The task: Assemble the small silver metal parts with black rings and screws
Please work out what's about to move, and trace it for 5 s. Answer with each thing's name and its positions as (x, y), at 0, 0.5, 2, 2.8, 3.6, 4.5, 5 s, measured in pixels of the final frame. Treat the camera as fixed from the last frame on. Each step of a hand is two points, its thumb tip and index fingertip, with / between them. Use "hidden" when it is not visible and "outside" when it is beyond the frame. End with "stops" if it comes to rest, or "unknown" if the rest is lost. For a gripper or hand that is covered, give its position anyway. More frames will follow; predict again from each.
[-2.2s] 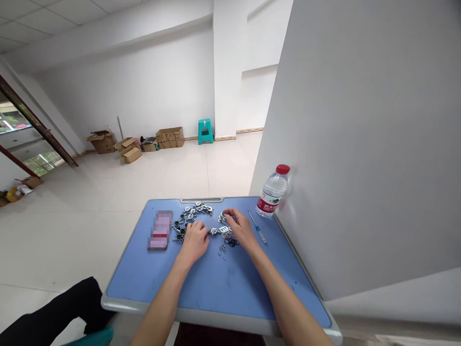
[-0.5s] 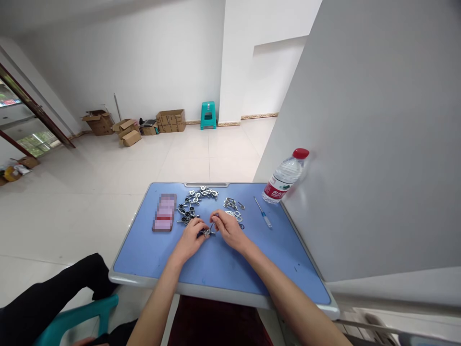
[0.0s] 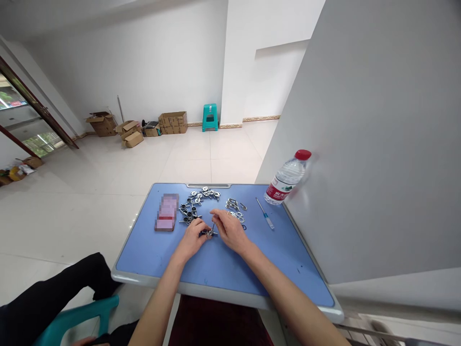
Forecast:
right hand: (214, 219)/(208, 215) (211, 221)/(202, 217) (213, 219)/(207, 214) (216, 219)/(205, 210) (212, 225)/(203, 218) (207, 225)/(198, 220) (207, 223)/(197, 218)

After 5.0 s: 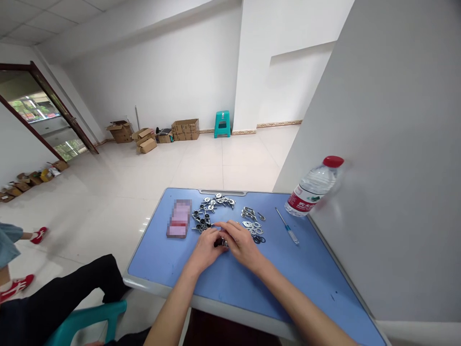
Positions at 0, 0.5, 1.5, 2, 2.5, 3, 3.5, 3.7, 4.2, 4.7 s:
right hand: (223, 232)/(211, 226) (224, 233)/(211, 228) (227, 231)/(216, 223) (227, 232)/(216, 224) (228, 232)/(218, 222) (226, 233)/(215, 223) (227, 233)/(216, 219) (227, 233)/(216, 219) (228, 233)/(217, 223) (230, 232)/(217, 218)

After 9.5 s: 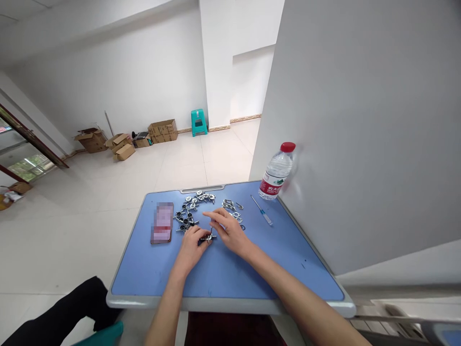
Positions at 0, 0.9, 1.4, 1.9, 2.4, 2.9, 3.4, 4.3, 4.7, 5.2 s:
left hand: (209, 240)/(213, 237) (208, 239)/(210, 237) (207, 239)/(210, 239) (205, 242)/(208, 236) (196, 242)/(203, 233) (183, 227)/(168, 213) (203, 242)/(206, 238) (203, 230)/(201, 235) (204, 231)/(204, 237) (199, 234)/(204, 231)
right hand: (212, 221)/(201, 213) (212, 229)/(210, 229) (213, 233)/(210, 235) (230, 229)/(229, 234) (233, 229)/(230, 233) (231, 226)/(229, 231) (213, 240)/(208, 238) (208, 236)/(205, 234) (208, 234)/(205, 235) (234, 225)/(232, 230)

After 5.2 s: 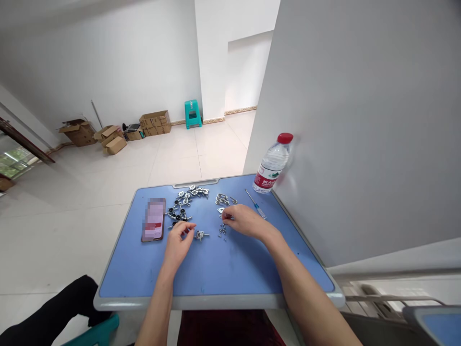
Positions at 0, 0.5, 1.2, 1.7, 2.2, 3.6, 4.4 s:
left hand: (191, 230)/(196, 227) (197, 240)/(202, 233) (202, 237)/(204, 238) (203, 240)/(204, 235) (201, 241)/(205, 236) (196, 239)/(201, 237) (196, 230)/(197, 225)
right hand: (227, 220)/(225, 225) (223, 227)/(218, 229) (208, 237)/(206, 237) (207, 232)/(207, 238) (236, 208)/(237, 215) (206, 239)/(204, 236) (205, 227)/(201, 229)

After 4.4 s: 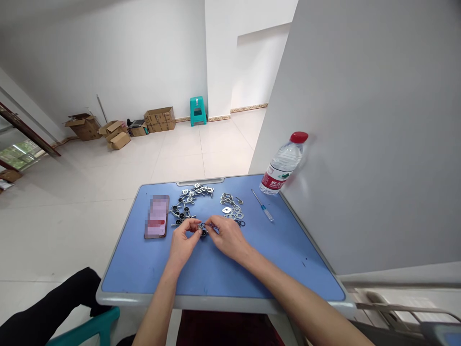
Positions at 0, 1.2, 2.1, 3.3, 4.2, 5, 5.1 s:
small silver and black metal assembly: (203, 232) (203, 232) (203, 232) (202, 233) (192, 219) hidden hidden
thin silver metal pin: hidden (195, 222) (204, 226) hidden hidden hidden hidden
left hand: (200, 230)/(201, 224) (197, 225)/(195, 223) (202, 229)/(201, 227) (202, 235)/(206, 231) (187, 223)/(192, 216) (204, 229)/(209, 219) (203, 227)/(206, 216)
right hand: (209, 227)/(205, 229) (235, 211)/(231, 216) (216, 224)/(212, 223) (231, 200)/(231, 203) (222, 209)/(218, 212) stops

